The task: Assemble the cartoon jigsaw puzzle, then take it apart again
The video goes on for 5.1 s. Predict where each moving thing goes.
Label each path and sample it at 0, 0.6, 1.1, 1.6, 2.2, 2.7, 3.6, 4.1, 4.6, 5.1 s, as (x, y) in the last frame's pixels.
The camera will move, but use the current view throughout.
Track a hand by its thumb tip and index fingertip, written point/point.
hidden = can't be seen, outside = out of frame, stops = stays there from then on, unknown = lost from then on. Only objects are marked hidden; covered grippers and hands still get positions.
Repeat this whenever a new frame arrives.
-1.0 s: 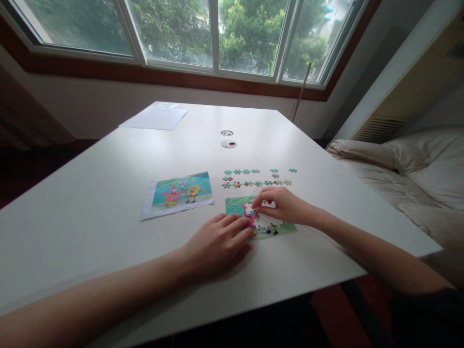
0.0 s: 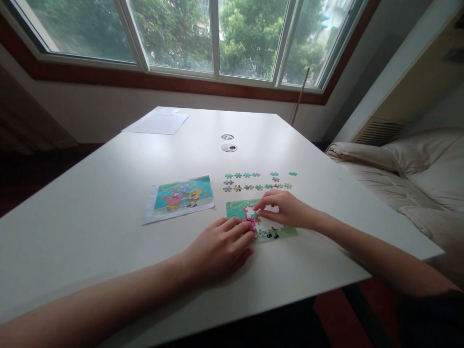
teal patterned jigsaw piece: (276, 180) (276, 180) (276, 180) (276, 180) (276, 180) (276, 178) (260, 223) (260, 224) stops
left hand: (249, 249)/(255, 240) (250, 251)/(256, 240) (249, 251)/(255, 240) (250, 253)/(255, 240) (249, 252)/(256, 240) (249, 253)/(254, 237) (247, 247)/(254, 233) (247, 247)/(254, 233) (249, 251)/(259, 230) (250, 251)/(257, 229)
right hand: (260, 213)/(256, 213) (248, 192)/(245, 193) (261, 221)/(260, 216) (260, 223)/(259, 217) (265, 209)/(261, 209) (278, 179)/(276, 178) (263, 227)/(264, 226) (263, 226)/(262, 224) (269, 228)/(265, 232) (260, 209)/(257, 212)

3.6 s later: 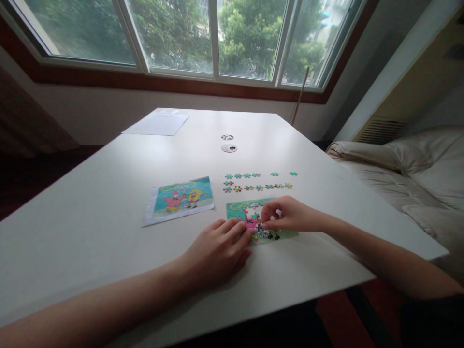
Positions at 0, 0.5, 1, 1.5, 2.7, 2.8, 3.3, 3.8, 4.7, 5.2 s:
pink jigsaw piece: (228, 183) (228, 183) (228, 183) (228, 183) (236, 182) (244, 189) (251, 204) (251, 210) (248, 212) (248, 213)
right hand: (263, 229)/(265, 227) (263, 227)/(263, 225) (269, 229)/(266, 233) (260, 209)/(257, 213) (240, 187)/(234, 182) (248, 193)/(242, 190) (250, 211)/(253, 208) (251, 215)/(254, 213) (249, 214)/(247, 211) (248, 215)/(250, 213)

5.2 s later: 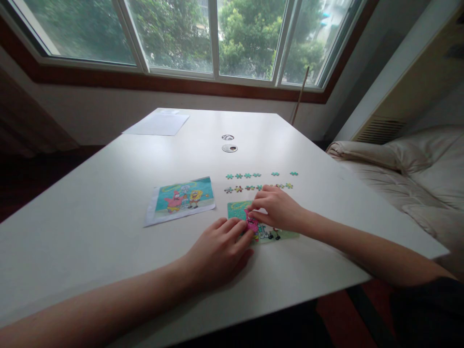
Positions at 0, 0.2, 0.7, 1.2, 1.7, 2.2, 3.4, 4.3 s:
teal jigsaw piece: (257, 175) (257, 175) (257, 175) (257, 175) (257, 175) (257, 174) (268, 213) (264, 212)
left hand: (249, 249)/(257, 235) (248, 248)/(256, 235) (251, 250)/(259, 227) (252, 252)/(262, 224) (250, 250)/(259, 234) stops
right hand: (249, 215)/(251, 213) (255, 217)/(248, 214) (295, 228)/(277, 198) (296, 230)/(278, 199) (292, 180)/(289, 180) (261, 177)/(258, 175) (274, 213)/(272, 209) (267, 216)/(266, 211)

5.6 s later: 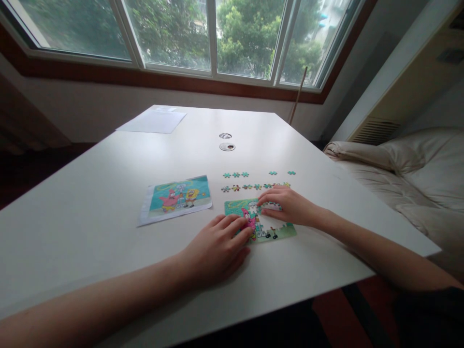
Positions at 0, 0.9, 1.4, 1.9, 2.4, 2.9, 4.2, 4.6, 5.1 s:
blue-gray patterned jigsaw piece: (225, 189) (225, 189) (225, 189) (225, 189) (225, 189) (225, 189) (224, 188) (251, 191) (259, 193)
right hand: (263, 213)/(259, 209) (265, 206)/(261, 205) (262, 211)/(260, 210) (261, 213)/(259, 211) (262, 213)/(261, 211) (261, 213)/(261, 211) (226, 190)/(221, 188) (253, 192)/(249, 192) (262, 197)/(256, 195)

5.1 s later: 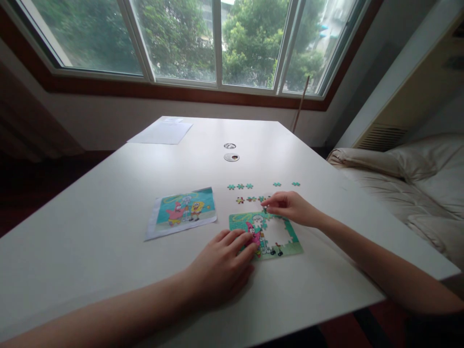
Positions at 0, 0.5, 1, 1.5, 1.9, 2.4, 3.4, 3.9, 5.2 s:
blue-gray patterned jigsaw piece: (264, 208) (257, 221) (257, 223) (259, 227) (259, 227) (260, 227) hidden hidden hidden
left hand: (250, 266)/(262, 248) (250, 266)/(262, 250) (250, 267)/(262, 249) (253, 260)/(263, 242) (257, 249)/(260, 240) (261, 262)/(262, 241) (253, 250)/(261, 240) stops
right hand: (266, 212)/(261, 208) (259, 222)/(257, 222) (258, 222)/(258, 223) (269, 214)/(266, 216) (268, 227)/(262, 224) (269, 233)/(259, 227) (291, 254)/(273, 215) (298, 252)/(277, 213) (293, 197)/(288, 195)

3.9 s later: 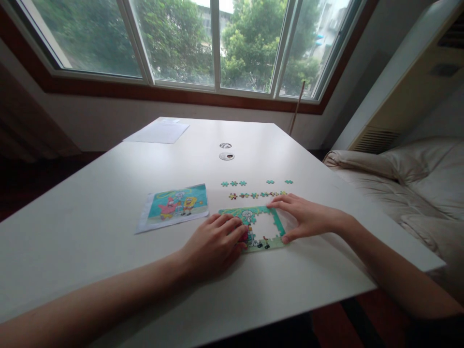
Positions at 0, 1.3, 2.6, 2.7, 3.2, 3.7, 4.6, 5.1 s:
teal and yellow jigsaw piece: (254, 195) (254, 195) (254, 224) stops
left hand: (242, 243)/(251, 232) (244, 244)/(252, 233) (243, 244)/(251, 234) (242, 245)/(250, 234) (244, 246)/(252, 230) (248, 252)/(253, 232) (244, 248)/(249, 241) (245, 248)/(249, 242)
right hand: (286, 244)/(268, 207) (284, 193)/(280, 191) (256, 224)/(255, 224) (256, 224)/(255, 224) (261, 224)/(260, 227) (260, 227)/(261, 229) (248, 196)/(245, 196) (253, 204)/(255, 201)

